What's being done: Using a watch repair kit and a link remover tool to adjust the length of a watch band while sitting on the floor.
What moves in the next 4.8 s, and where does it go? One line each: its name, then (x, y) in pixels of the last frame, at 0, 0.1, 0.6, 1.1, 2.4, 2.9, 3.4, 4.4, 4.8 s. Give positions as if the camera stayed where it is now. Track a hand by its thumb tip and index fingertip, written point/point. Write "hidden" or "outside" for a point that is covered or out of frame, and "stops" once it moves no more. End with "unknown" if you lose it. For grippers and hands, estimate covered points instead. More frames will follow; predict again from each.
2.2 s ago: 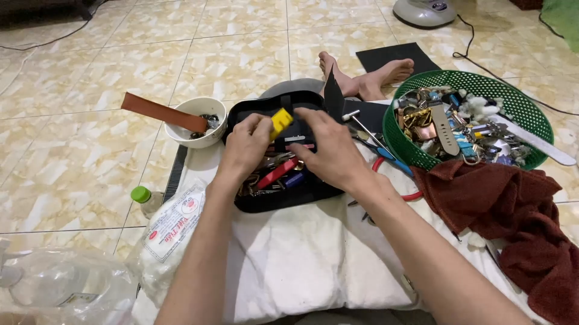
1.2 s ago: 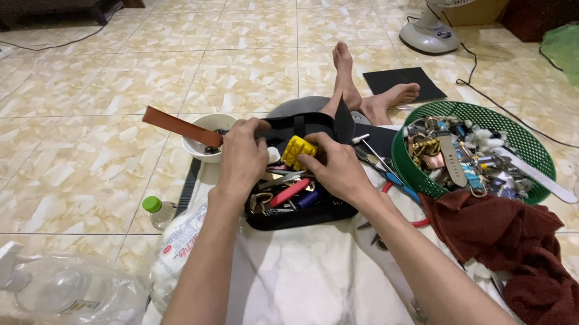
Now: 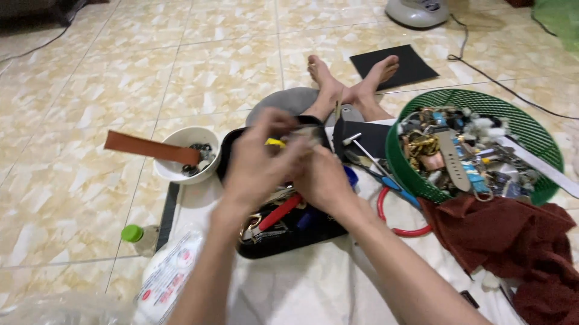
yellow watch band holder block: (276, 144) (272, 157) (285, 158) (283, 155) (247, 167) (249, 163) (253, 160) (255, 160) (258, 165)
left hand: (305, 142)/(295, 124) (364, 148)/(360, 128) (449, 181)/(447, 179) (379, 151)/(382, 141) (241, 171)/(233, 173) (245, 170)/(235, 172) (248, 168)/(237, 170) (252, 169)/(240, 169) (254, 171)/(242, 169)
right hand: (295, 170)/(294, 154) (291, 170)/(292, 148) (290, 168)/(292, 144) (289, 160)/(288, 140) (252, 156)/(254, 145) (252, 157)/(257, 145) (252, 144)/(256, 136) (247, 139)/(250, 138) (241, 145)/(242, 143)

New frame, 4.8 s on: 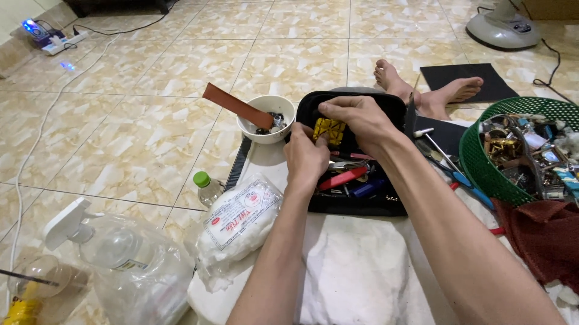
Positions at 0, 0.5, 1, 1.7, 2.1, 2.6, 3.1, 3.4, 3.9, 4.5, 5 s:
yellow watch band holder block: (329, 130) (329, 131) (330, 125) (333, 122) (335, 118) (334, 118) (334, 109) (334, 112) (336, 117) stops
left hand: (324, 137)/(311, 134) (319, 133)/(310, 136) (321, 141)/(308, 134) (327, 143)/(315, 128) (330, 149)/(315, 132) (342, 147)/(320, 128) (339, 145)/(316, 110) (337, 146)/(316, 106) (327, 139)/(318, 108) (336, 134)/(320, 100) (327, 136)/(322, 103)
right hand: (321, 105)/(320, 106) (332, 104)/(329, 108) (355, 97)/(348, 114) (343, 142)/(346, 106) (345, 135)/(344, 106) (337, 136)/(348, 108) (338, 129)/(346, 109) (334, 128)/(339, 100) (334, 133)/(334, 98) (344, 120)/(350, 100) (343, 120)/(341, 116)

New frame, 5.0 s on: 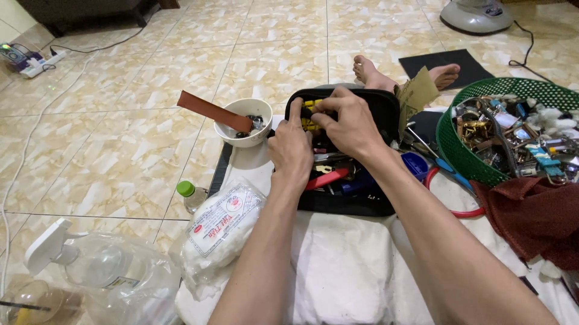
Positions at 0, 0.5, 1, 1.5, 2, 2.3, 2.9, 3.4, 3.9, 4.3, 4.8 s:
blue link remover tool: (407, 168) (407, 168) (407, 168) (407, 168) (407, 168) (407, 168) (407, 168) (407, 168) (409, 148) (360, 128) (355, 144)
left hand: (306, 135)/(298, 103) (307, 133)/(300, 101) (309, 133)/(298, 106) (311, 130)/(296, 108) (311, 131)/(296, 120) (322, 134)/(304, 98) (326, 126)/(307, 109) (330, 128)/(304, 101) (367, 133)/(364, 130) (382, 139)/(368, 117) (365, 152)/(356, 141)
right hand: (318, 117)/(316, 114) (308, 116)/(310, 120) (355, 127)/(356, 121) (372, 146)/(370, 137) (383, 140)/(379, 133) (415, 150)/(408, 140) (431, 173)/(426, 157) (398, 203)/(417, 149) (412, 147)/(417, 139) (387, 133)/(366, 151) (380, 113)/(376, 93)

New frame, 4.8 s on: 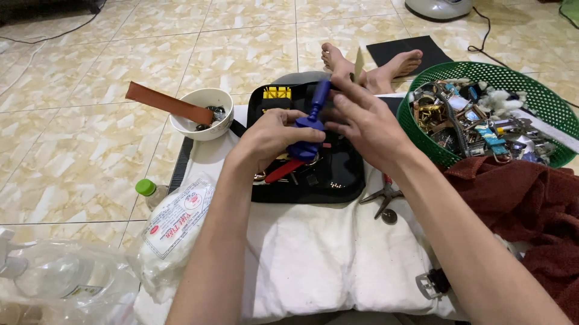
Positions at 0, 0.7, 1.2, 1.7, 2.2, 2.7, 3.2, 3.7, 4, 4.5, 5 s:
blue link remover tool: (309, 129) (316, 115) (316, 117) (317, 117) (321, 118) (320, 119) stops
left hand: (323, 138)/(316, 127) (325, 126)/(309, 102) (323, 128)/(310, 102) (323, 129)/(312, 102) (325, 130)/(314, 102) (326, 133)/(316, 102) stops
right hand: (335, 97)/(333, 78) (356, 99)/(360, 93) (362, 94)/(362, 101) (364, 91)/(360, 119) (365, 90)/(359, 133) (363, 97)/(360, 137) (364, 94)/(358, 138) (359, 95)/(361, 136) (351, 109)/(351, 126) (353, 107)/(347, 126) (351, 101)/(354, 135)

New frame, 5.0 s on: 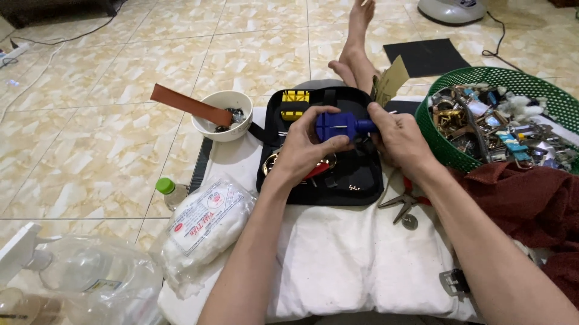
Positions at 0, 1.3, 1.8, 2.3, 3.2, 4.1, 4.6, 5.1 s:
blue link remover tool: (341, 126) (348, 116) (347, 120) (342, 119) (345, 117) (341, 118) (323, 98) (359, 106)
left hand: (351, 140)/(339, 108) (352, 134)/(340, 105) (354, 138)/(340, 104) (348, 133)/(336, 109) (350, 134)/(335, 99) (326, 123)/(323, 115) (319, 126)/(304, 100) (327, 121)/(318, 110)
right hand: (376, 107)/(376, 141) (385, 104)/(378, 109) (385, 105)/(379, 111) (377, 120)/(377, 110) (390, 100)/(384, 113) (368, 120)/(375, 102) (341, 108)/(346, 98) (365, 121)/(369, 111)

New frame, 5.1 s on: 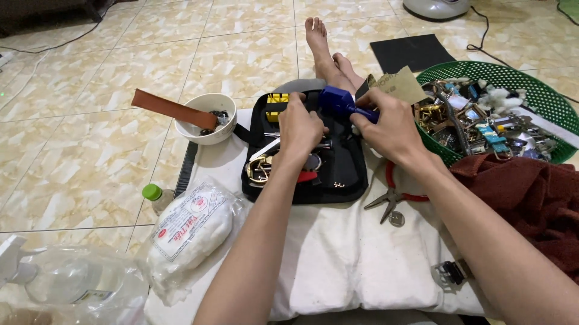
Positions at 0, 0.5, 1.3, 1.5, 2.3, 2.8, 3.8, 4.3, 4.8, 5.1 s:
blue link remover tool: (342, 103) (343, 104) (335, 109) (332, 109) (325, 112) (325, 111) (315, 109) (317, 110) (308, 110) (308, 109)
left hand: (313, 118)/(303, 108) (318, 113)/(311, 114) (310, 104)/(315, 98) (312, 102)/(316, 97) (312, 104)/(314, 100) (312, 107)/(316, 104) (311, 121)/(309, 119) (306, 130)/(302, 102) (293, 131)/(290, 98) (291, 137)/(277, 92)
right hand: (348, 117)/(352, 107) (352, 116)/(353, 110) (355, 116)/(350, 117) (351, 115)/(347, 117) (344, 121)/(338, 119) (346, 111)/(335, 114) (336, 108)/(335, 106) (337, 108)/(333, 108) (331, 110)/(332, 107) (331, 104)/(328, 105)

